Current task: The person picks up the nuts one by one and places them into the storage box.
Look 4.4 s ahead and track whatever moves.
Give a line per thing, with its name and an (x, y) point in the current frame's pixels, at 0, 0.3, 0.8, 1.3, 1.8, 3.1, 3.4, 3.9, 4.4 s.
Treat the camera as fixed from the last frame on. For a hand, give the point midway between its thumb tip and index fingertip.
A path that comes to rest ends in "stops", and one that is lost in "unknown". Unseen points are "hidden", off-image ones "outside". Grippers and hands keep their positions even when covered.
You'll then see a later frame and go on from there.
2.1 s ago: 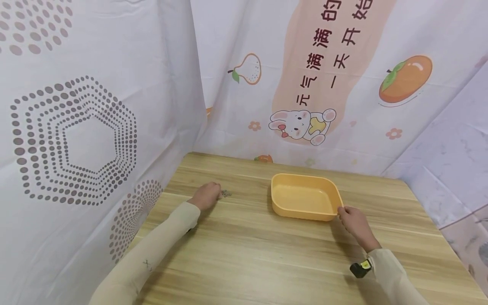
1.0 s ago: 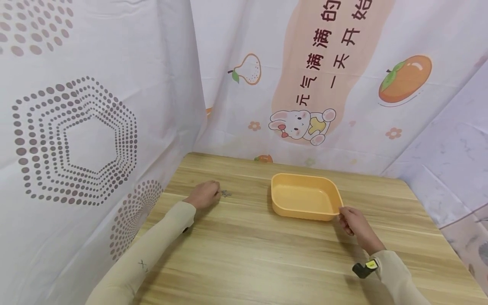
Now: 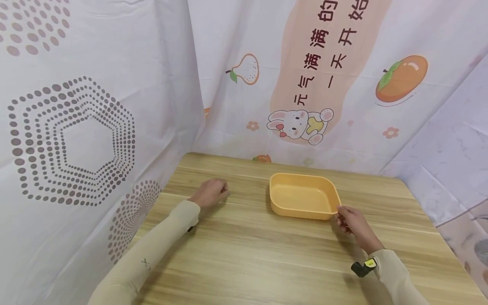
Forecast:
small metal nut: (226, 190) (230, 190) (234, 188) (238, 189) (243, 189) (253, 190) (256, 190) (261, 190) (267, 190)
left hand: (224, 194) (227, 193) (232, 192) (236, 192) (241, 193) (252, 195) (254, 194) (260, 193) (265, 195)

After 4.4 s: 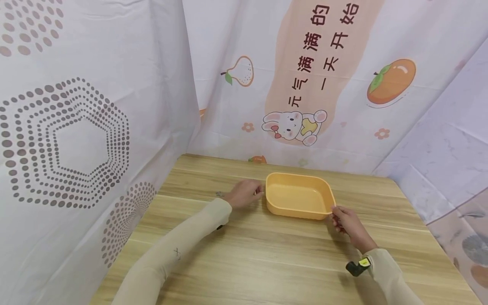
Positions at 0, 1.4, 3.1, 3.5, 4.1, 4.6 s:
small metal nut: (262, 191) (269, 192) (303, 208) stops
left hand: (260, 196) (267, 197) (233, 194) (223, 193) (214, 198) (214, 198)

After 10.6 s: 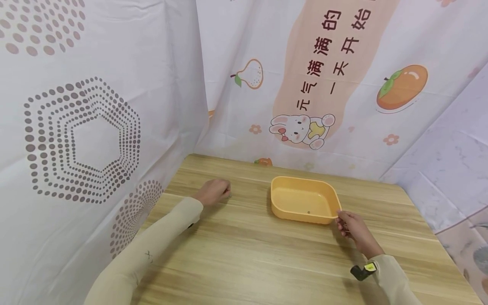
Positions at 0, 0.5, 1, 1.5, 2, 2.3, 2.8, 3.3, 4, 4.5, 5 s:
small metal nut: (230, 191) (233, 189) (239, 188) (244, 189) (248, 188) (252, 188) (257, 187) (265, 188) (271, 190) (274, 192) (275, 194)
left hand: (226, 194) (230, 192) (236, 192) (241, 193) (246, 193) (249, 192) (254, 191) (261, 191) (269, 194) (271, 197) (272, 198)

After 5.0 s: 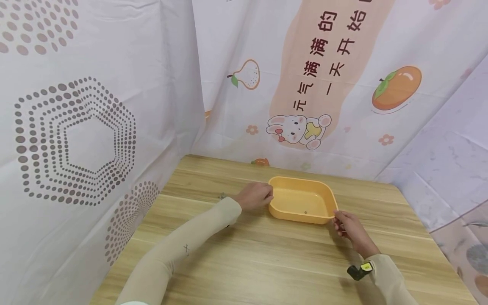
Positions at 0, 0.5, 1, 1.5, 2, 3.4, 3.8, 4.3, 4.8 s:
small metal nut: (272, 195) (303, 211) stops
left hand: (269, 199) (269, 198) (258, 197) (244, 197) (232, 196) (216, 197) (217, 196) (215, 197) (213, 199)

